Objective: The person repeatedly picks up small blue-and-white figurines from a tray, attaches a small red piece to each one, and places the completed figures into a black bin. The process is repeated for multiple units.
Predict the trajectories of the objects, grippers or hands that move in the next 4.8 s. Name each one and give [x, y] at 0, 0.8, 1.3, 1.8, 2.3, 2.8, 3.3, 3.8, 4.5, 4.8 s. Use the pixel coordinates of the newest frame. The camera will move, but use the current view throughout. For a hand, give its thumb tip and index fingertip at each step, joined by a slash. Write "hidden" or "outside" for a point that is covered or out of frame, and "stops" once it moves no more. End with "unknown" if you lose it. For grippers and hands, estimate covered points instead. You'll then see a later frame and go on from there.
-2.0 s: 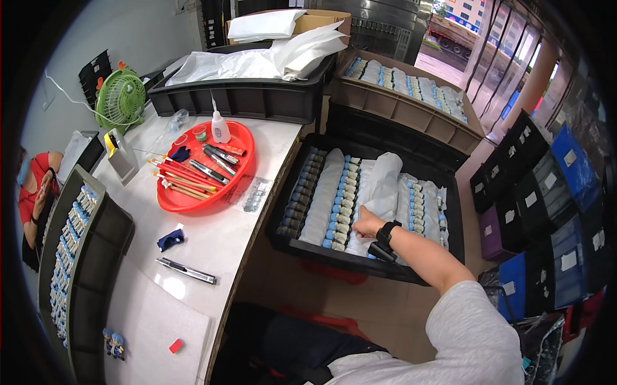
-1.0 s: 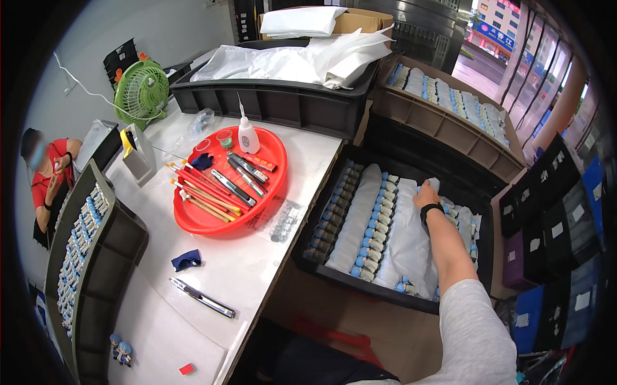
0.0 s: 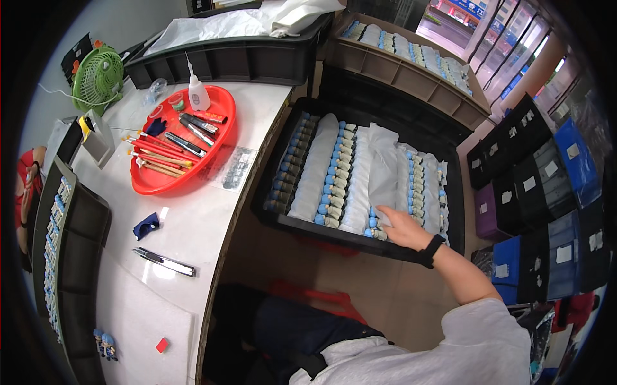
white paper sheet: [384, 171] [375, 181] [375, 184] [370, 183] [371, 183] [369, 183] [363, 180] stops
small red and gray block: [162, 345] [162, 345] [162, 345] [162, 345] [162, 345] [162, 345] [162, 345] [162, 345] [166, 323] [145, 272]
left hand: outside outside outside outside outside outside outside [177, 382]/[170, 378] outside outside
right hand: [383, 228]/[378, 206] [408, 143]/[407, 154] [398, 132]/[394, 143] [393, 148]/[387, 163] [394, 192]/[399, 203] [375, 206]/[386, 219] [378, 205]/[386, 189] [265, 256]/[256, 244] [177, 321]/[165, 316] [149, 266]/[145, 262]

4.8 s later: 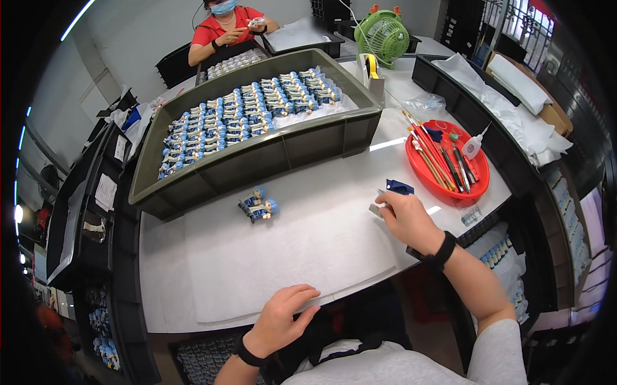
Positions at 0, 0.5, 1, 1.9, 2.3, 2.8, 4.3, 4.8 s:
bunch of blue-haired figurines: [260, 125] [260, 125] [260, 125] [267, 135] [269, 138] [270, 139] [295, 255] [283, 235]
left hand: [318, 309]/[317, 295] [277, 312]/[278, 296] [183, 138]/[183, 122] [267, 160]/[277, 130] [266, 166]/[277, 134] [268, 165]/[277, 132] [285, 269]/[303, 244] [295, 168]/[289, 148]
right hand: [385, 210]/[381, 204] [372, 244]/[371, 236] [354, 268]/[352, 257] [356, 271]/[353, 262] [355, 270]/[354, 261] stops

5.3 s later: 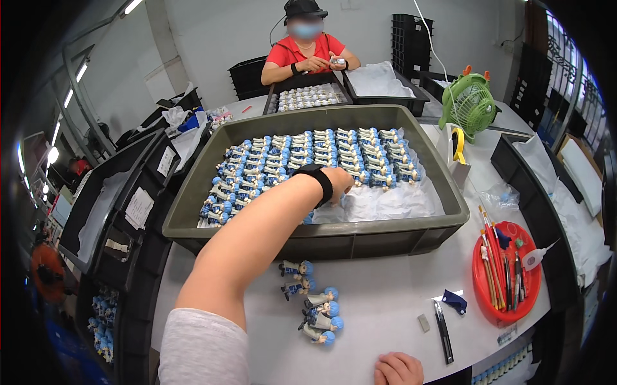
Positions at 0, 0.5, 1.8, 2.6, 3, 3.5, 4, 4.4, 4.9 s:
blue-haired figurine: [340, 195] [290, 322] [281, 306] stops
bunch of blue-haired figurines: [301, 204] [301, 204] [306, 201] [305, 204] [305, 202] [304, 209] [307, 210] stops
left hand: [334, 204]/[344, 192] [281, 333]/[294, 320] [302, 229]/[319, 206] [298, 236]/[313, 218] [297, 233]/[322, 208] [297, 233]/[310, 219] [301, 231]/[311, 228] stops

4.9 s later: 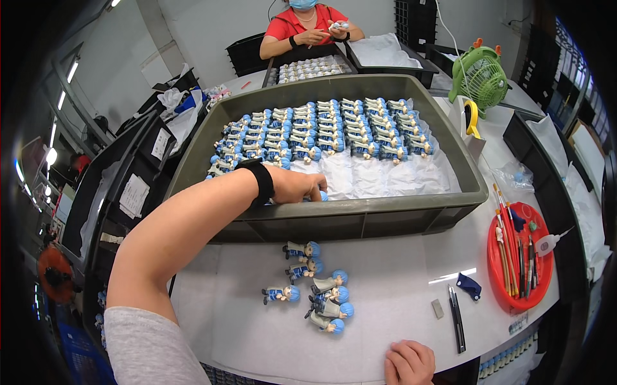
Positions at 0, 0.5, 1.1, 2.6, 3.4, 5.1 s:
bunch of blue-haired figurines: [308, 192] [300, 180] [244, 275] [256, 269] stops
left hand: [300, 215]/[316, 210] [298, 203]/[319, 193] [236, 300]/[258, 292] [312, 342]/[320, 327] [320, 339]/[328, 324] [315, 343]/[318, 325]
right hand: [388, 361]/[391, 356] [392, 358]/[394, 353] [393, 355]/[396, 349] [345, 360]/[339, 341] [354, 356]/[350, 335] [344, 358]/[341, 342]

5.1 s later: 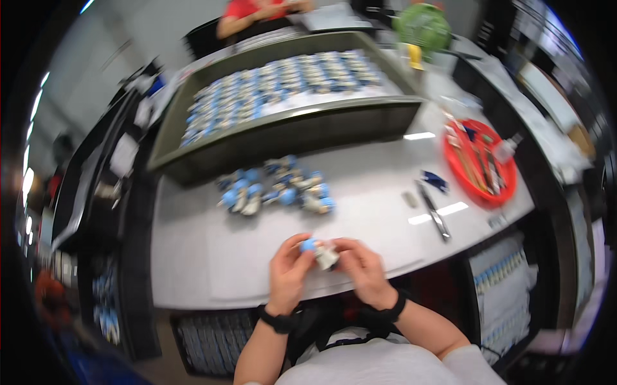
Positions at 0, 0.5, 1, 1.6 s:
blue-haired figurine: [320, 252] [456, 251] [477, 341] hidden
left hand: [306, 251]/[305, 235] [285, 247]/[285, 231] [283, 246]/[285, 236] [287, 251]/[288, 241]
right hand: [337, 256]/[329, 242] [452, 262]/[462, 247] [472, 347]/[480, 338] [474, 336]/[473, 336]

